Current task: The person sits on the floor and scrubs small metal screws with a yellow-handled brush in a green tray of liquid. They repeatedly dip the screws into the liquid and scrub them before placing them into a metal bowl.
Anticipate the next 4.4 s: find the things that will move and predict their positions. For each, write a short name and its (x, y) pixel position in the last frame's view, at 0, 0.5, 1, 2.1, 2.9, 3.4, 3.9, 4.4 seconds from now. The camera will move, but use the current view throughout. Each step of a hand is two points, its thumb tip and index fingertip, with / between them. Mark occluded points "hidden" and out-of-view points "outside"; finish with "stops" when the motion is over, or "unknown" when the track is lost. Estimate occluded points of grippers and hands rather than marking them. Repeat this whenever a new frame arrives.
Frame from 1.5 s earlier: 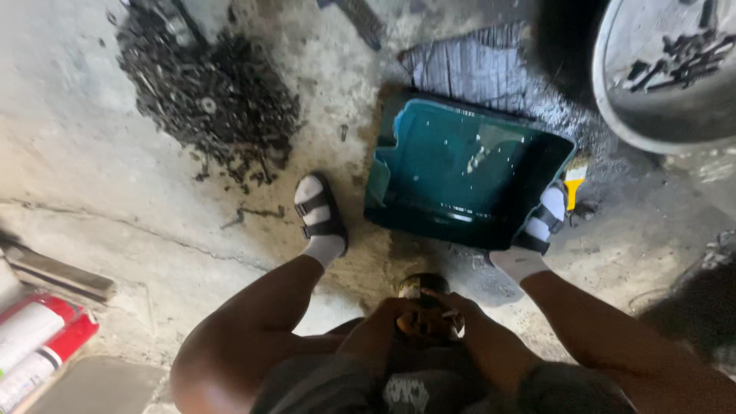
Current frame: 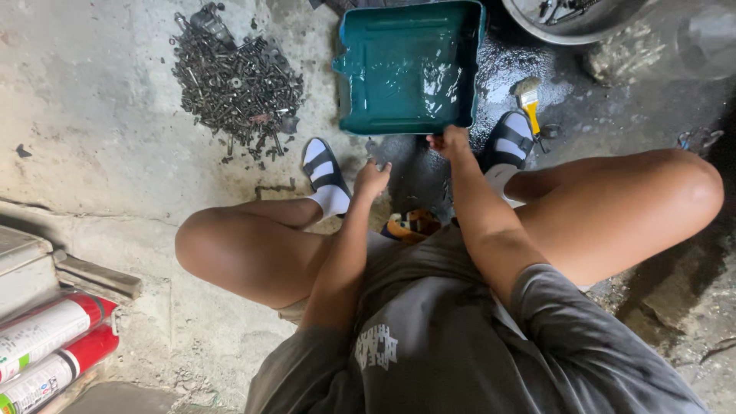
yellow-handled brush: (530, 106) (528, 101) (534, 105) (503, 72) (428, 62) (451, 40) (451, 40) (419, 69)
small metal screw: hidden (343, 157) (337, 116) (348, 66) (384, 95) stops
left hand: (391, 159)/(376, 156) (350, 146)/(348, 153) (342, 109)/(337, 105) (353, 62)/(354, 56) (396, 82)/(397, 85) (394, 84)/(389, 85) (395, 89)/(390, 90) (403, 86)/(400, 83)
right hand: (440, 117)/(427, 117) (508, 107)/(524, 109) (519, 100)/(540, 95) (496, 81)/(500, 81) (407, 58)/(421, 48) (436, 40)/(446, 43) (424, 57)/(424, 65) (402, 45)/(415, 47)

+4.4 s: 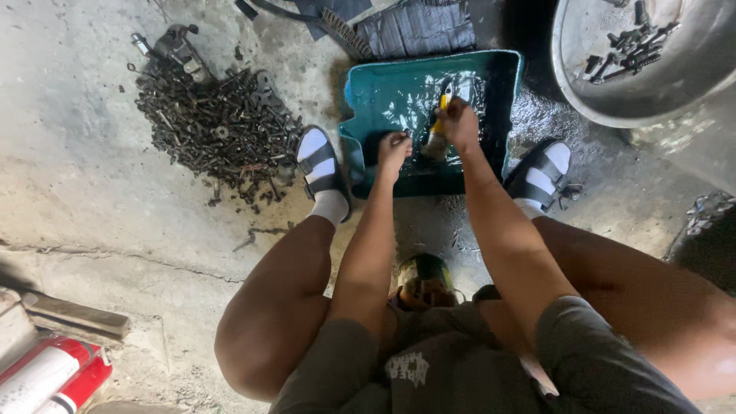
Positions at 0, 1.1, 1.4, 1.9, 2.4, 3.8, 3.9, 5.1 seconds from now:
yellow-handled brush: (440, 121) (483, 174) (463, 159) (488, 137) (468, 149) (483, 128) (479, 133) (482, 172)
small metal screw: (400, 139) (427, 153) (413, 154) (416, 140) (406, 135) (406, 137) (404, 134) (423, 154)
left hand: (417, 128)/(414, 123) (430, 144)/(434, 128) (412, 138)/(419, 126) (407, 125)/(419, 115) (407, 120)/(419, 112) (394, 126)/(402, 122) (389, 124)/(400, 118) (419, 143)/(428, 141)
right hand: (424, 95)/(437, 96) (472, 175)/(477, 157) (445, 160)/(452, 141) (463, 134)/(470, 119) (452, 149)/(464, 131) (468, 130)/(474, 114) (459, 127)/(469, 118) (475, 177)/(475, 151)

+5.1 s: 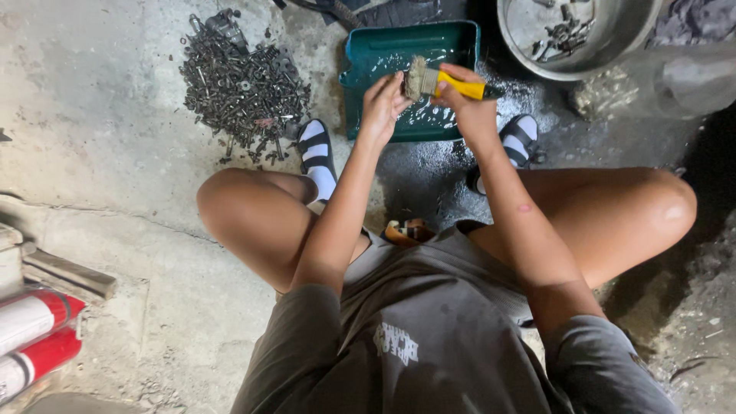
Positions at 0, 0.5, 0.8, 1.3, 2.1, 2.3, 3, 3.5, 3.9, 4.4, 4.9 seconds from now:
yellow-handled brush: (449, 85) (452, 76) (442, 76) (446, 71) (439, 76) (438, 74) (458, 64) (451, 70) (458, 64) (444, 68) (450, 51)
small metal screw: (404, 80) (407, 75) (403, 72) (401, 72) (396, 76) (399, 72) (403, 69) (405, 66) (403, 62) (402, 78) (407, 66)
left hand: (400, 68)/(407, 70) (400, 65)/(408, 64) (393, 60)/(402, 62) (391, 60)/(401, 60) (394, 60)/(402, 54) (393, 59)/(400, 57) (395, 64)/(405, 56) (400, 65)/(407, 56) (393, 58)/(400, 45) (402, 64)/(408, 58) (402, 55)/(405, 54)
right hand: (441, 81)/(442, 65) (441, 74)/(442, 59) (433, 76)/(436, 58) (434, 72)/(437, 55) (430, 75)/(432, 57) (427, 77)/(430, 58) (455, 58)/(453, 45) (442, 68)/(443, 51) (451, 61)/(451, 47) (431, 72)/(435, 51) (435, 60)/(438, 38)

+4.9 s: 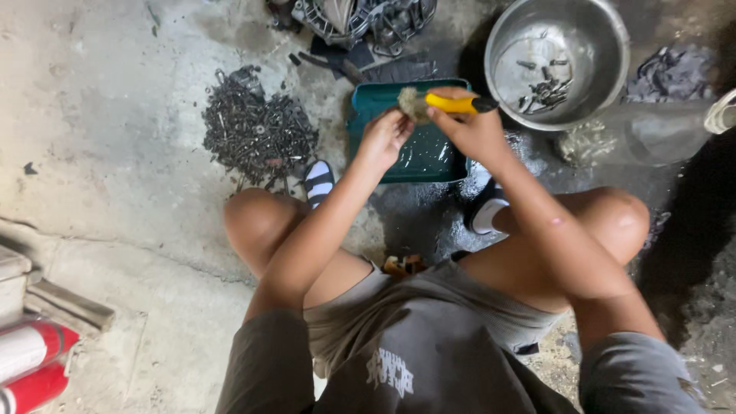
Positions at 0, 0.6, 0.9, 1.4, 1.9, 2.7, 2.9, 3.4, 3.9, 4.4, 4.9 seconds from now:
yellow-handled brush: (443, 103) (425, 129) (448, 107) (444, 110) (447, 108) (425, 111) (423, 112) (440, 101) (458, 106) (461, 98) (476, 102)
small metal screw: (406, 115) (391, 144) (402, 122) (406, 121) (410, 120) (389, 123) (383, 124) (398, 106) (407, 108) (413, 107) (415, 103)
left hand: (402, 106)/(405, 105) (389, 128)/(396, 130) (395, 119)/(402, 118) (403, 113)/(407, 116) (401, 115)/(405, 117) (386, 103)/(388, 112) (382, 103)/(388, 105) (397, 96)/(401, 102) (403, 98)/(410, 104) stops
right hand: (430, 110)/(432, 93) (417, 134)/(419, 118) (430, 117)/(434, 101) (433, 115)/(438, 102) (431, 114)/(436, 101) (417, 120)/(421, 104) (414, 123)/(418, 106) (430, 110)/(436, 96) (441, 112)/(445, 99) (447, 106)/(453, 94) (455, 105)/(462, 91)

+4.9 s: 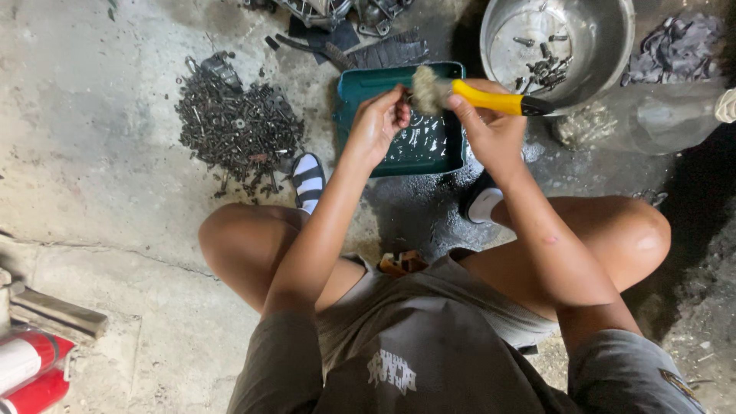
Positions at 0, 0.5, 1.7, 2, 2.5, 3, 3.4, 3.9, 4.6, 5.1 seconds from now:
yellow-handled brush: (474, 97) (439, 94) (409, 120) (412, 118) (418, 125) (429, 141) (423, 113) (448, 124) (439, 109) (434, 110)
small metal screw: (407, 94) (383, 95) hidden hidden (378, 120) (373, 121) (393, 126) (407, 133) (403, 117) (398, 112)
left hand: (397, 89)/(407, 96) (380, 84)/(390, 94) (386, 99)/(402, 94) (386, 96)/(400, 90) (371, 109)/(381, 107) (367, 111)/(377, 116) (394, 101)/(405, 102) (403, 116)/(415, 124) (396, 104)/(404, 108) (397, 99)/(402, 108)
right hand: (451, 100)/(458, 84) (428, 101)/(433, 89) (402, 111)/(403, 99) (397, 112)/(399, 101) (407, 117)/(411, 110) (421, 125)/(421, 123) (411, 106)/(413, 92) (432, 120)/(437, 106) (424, 104)/(430, 89) (422, 110)/(428, 94)

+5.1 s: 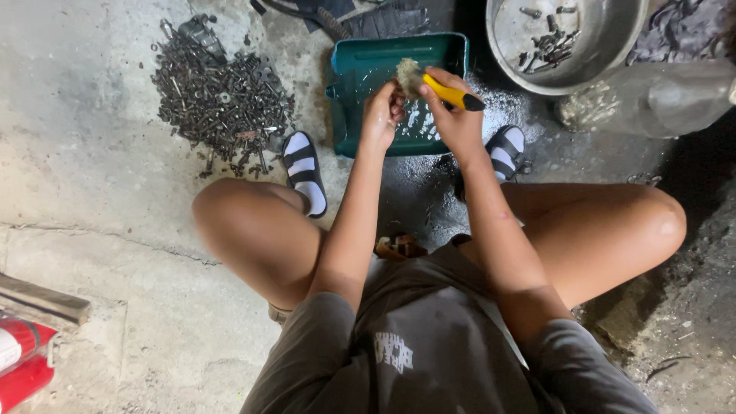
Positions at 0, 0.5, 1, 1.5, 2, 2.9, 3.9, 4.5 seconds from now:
yellow-handled brush: (437, 87) (504, 91) (456, 83) (481, 79) (477, 91) (474, 106) (481, 100) (487, 99)
small metal screw: (397, 89) (414, 97) (417, 91) (416, 84) (417, 87) (423, 82) (426, 79) (423, 75)
left hand: (395, 74)/(401, 83) (411, 86)/(416, 90) (412, 86)/(416, 87) (409, 79)/(414, 85) (418, 88)/(424, 89) (419, 76)/(427, 83) (420, 72)/(437, 72) (416, 68)/(437, 57)
right hand: (424, 87)/(431, 69) (489, 87)/(497, 72) (445, 83)/(451, 67) (458, 82)/(465, 63) (465, 90)/(473, 69) (456, 108)/(463, 90) (461, 104)/(466, 86) (464, 105)/(470, 84)

